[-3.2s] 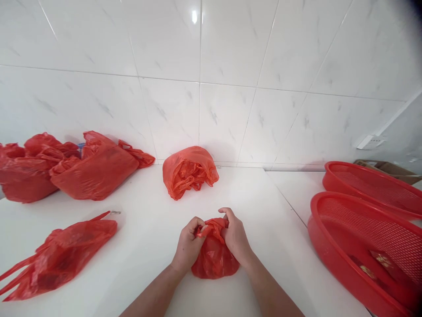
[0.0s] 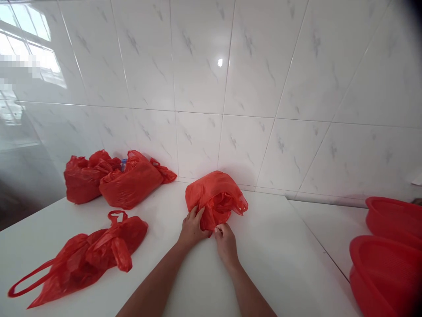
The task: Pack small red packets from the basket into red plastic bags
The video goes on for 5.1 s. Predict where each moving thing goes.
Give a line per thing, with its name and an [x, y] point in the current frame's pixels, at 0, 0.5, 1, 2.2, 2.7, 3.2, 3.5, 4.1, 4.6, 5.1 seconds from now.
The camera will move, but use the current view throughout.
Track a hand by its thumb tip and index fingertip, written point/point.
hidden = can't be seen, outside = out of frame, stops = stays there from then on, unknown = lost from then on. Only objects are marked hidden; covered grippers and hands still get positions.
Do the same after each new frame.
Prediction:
red plastic bag with handles: [212, 217] [241, 244] [262, 316] [250, 308] [230, 285] [253, 316] [244, 302] [246, 288] [248, 281] [242, 276]
bundle of spare red plastic bags: [215, 195] [224, 201] [221, 200] [222, 203] stops
red plastic mesh basket: [389, 277] [389, 277] [389, 277] [389, 277] [389, 277] [389, 277] [389, 277] [389, 277] [389, 277] outside
left hand: [207, 231]/[204, 207] [203, 213]/[200, 204] [201, 216]/[196, 202] [229, 315]/outside outside [201, 280]/[220, 259] unknown
right hand: [218, 229]/[216, 235] [278, 283]/[280, 296] outside unknown

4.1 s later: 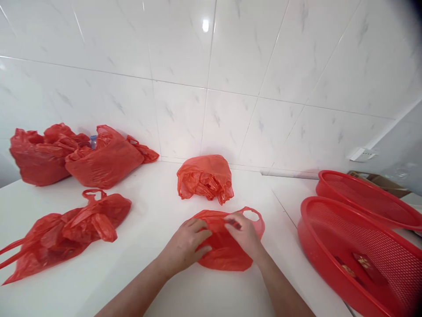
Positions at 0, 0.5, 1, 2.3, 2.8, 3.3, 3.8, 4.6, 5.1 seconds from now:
red plastic bag with handles: [223, 240] [224, 235] [220, 233] [218, 238] [218, 237] [220, 232] [214, 230] [216, 226] [215, 224]
red plastic mesh basket: [363, 255] [363, 255] [385, 265] [348, 248] stops
handful of small red packets: [357, 266] [357, 266] [356, 259] hidden hidden hidden [244, 222] [212, 221] [212, 221]
left hand: [205, 246]/[212, 240] [203, 241]/[206, 232] [193, 223]/[189, 212] [191, 220]/[189, 215] [186, 218]/[186, 212] stops
right hand: [228, 224]/[225, 222] [252, 228]/[248, 217] [325, 282]/[315, 261] [322, 238]/[314, 237] unknown

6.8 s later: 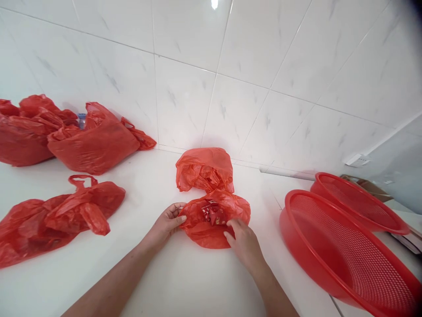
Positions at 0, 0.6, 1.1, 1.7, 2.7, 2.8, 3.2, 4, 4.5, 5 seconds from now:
red plastic bag with handles: [214, 220] [213, 227] [211, 230] [225, 231] [236, 221] [237, 219] [229, 230] [227, 246] [228, 247] [225, 244]
handful of small red packets: [212, 214] [212, 214] [212, 214] [212, 227] hidden hidden hidden hidden hidden hidden
left hand: [186, 216]/[188, 207] [183, 212]/[183, 203] [182, 244]/[190, 233] [171, 226]/[172, 225] [192, 168]/[185, 167] [195, 163]/[187, 165] [222, 197]/[216, 197] [223, 217]/[222, 223] [222, 208]/[214, 215] [220, 225]/[214, 228]
right hand: [230, 232]/[227, 228] [241, 226]/[241, 217] [235, 214]/[233, 212] [286, 218]/[284, 225] [300, 184]/[294, 181] [297, 178]/[292, 173] [267, 181]/[243, 172] [236, 200]/[216, 213] [230, 227]/[221, 212] [233, 219]/[224, 209]

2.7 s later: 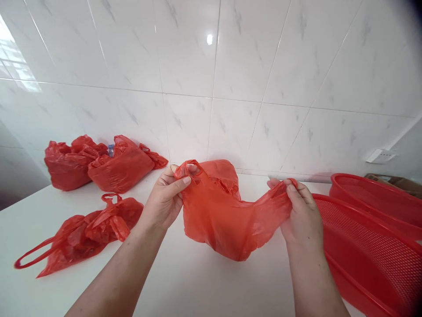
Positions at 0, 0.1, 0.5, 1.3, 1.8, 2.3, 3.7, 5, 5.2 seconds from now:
red plastic bag with handles: [229, 220] [230, 218] [223, 228] [226, 245] [230, 248] [230, 248] [224, 245] [117, 229] [101, 221]
left hand: [190, 178]/[185, 178] [192, 174]/[186, 176] [215, 200]/[210, 200] [222, 219]/[221, 225] [222, 212]/[216, 220] [223, 229]/[218, 232] [190, 246]/[186, 218] [116, 230]/[111, 220] [103, 223]/[93, 218]
right hand: [290, 185]/[286, 183] [285, 180]/[282, 176] [255, 185]/[237, 179] [231, 204]/[216, 217] [229, 229]/[221, 216] [236, 225]/[228, 216] [254, 231]/[257, 218] [219, 260]/[217, 254] [220, 258]/[216, 253]

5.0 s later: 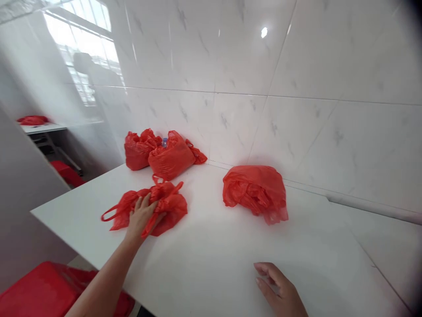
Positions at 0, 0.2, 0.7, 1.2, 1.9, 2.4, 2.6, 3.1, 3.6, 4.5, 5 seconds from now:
red plastic bag with handles: [165, 210] [155, 199] [151, 197] stops
red plastic bag with handles: hidden hidden hidden [252, 210] [271, 240] [296, 280] [293, 284] [273, 287] [244, 283] [288, 280] [263, 275]
bundle of spare red plastic bags: [255, 191] [255, 191] [255, 191] [257, 194] [268, 202] [265, 202] [270, 206] [271, 199] stops
left hand: [164, 211]/[161, 201] [156, 202]/[149, 195] [177, 201]/[179, 189] [239, 219]/[242, 196] [240, 202]/[242, 193] [238, 204]/[239, 196] [243, 216]/[245, 208] [265, 224]/[264, 216] [244, 245]/[248, 247] [274, 285]/[260, 275] [219, 233]/[214, 230]
right hand: [258, 279]/[254, 270] [259, 277]/[254, 269] [253, 228]/[253, 210] [253, 220]/[247, 216] [303, 291]/[304, 305] outside outside outside outside [294, 295]/[282, 286] [278, 262]/[266, 266]

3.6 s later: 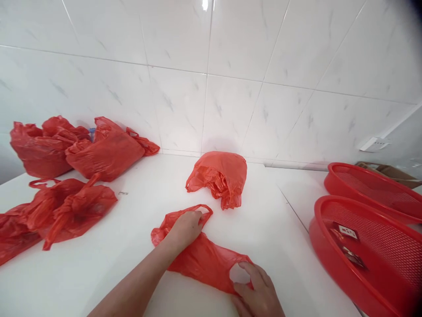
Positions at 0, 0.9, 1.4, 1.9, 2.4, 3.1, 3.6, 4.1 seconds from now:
red plastic bag with handles: [201, 255] [224, 239] [208, 244] [212, 249] [207, 232] [220, 240] [217, 235] [222, 240]
left hand: [200, 224]/[204, 224] [214, 248]/[203, 245] [160, 223]/[155, 223] unknown
right hand: [237, 297]/[234, 290] [230, 248]/[222, 245] [223, 227]/[216, 234] [231, 256]/[213, 246] [236, 226]/[231, 227] [237, 256]/[226, 236] [232, 227]/[228, 215] [313, 229]/[321, 214]

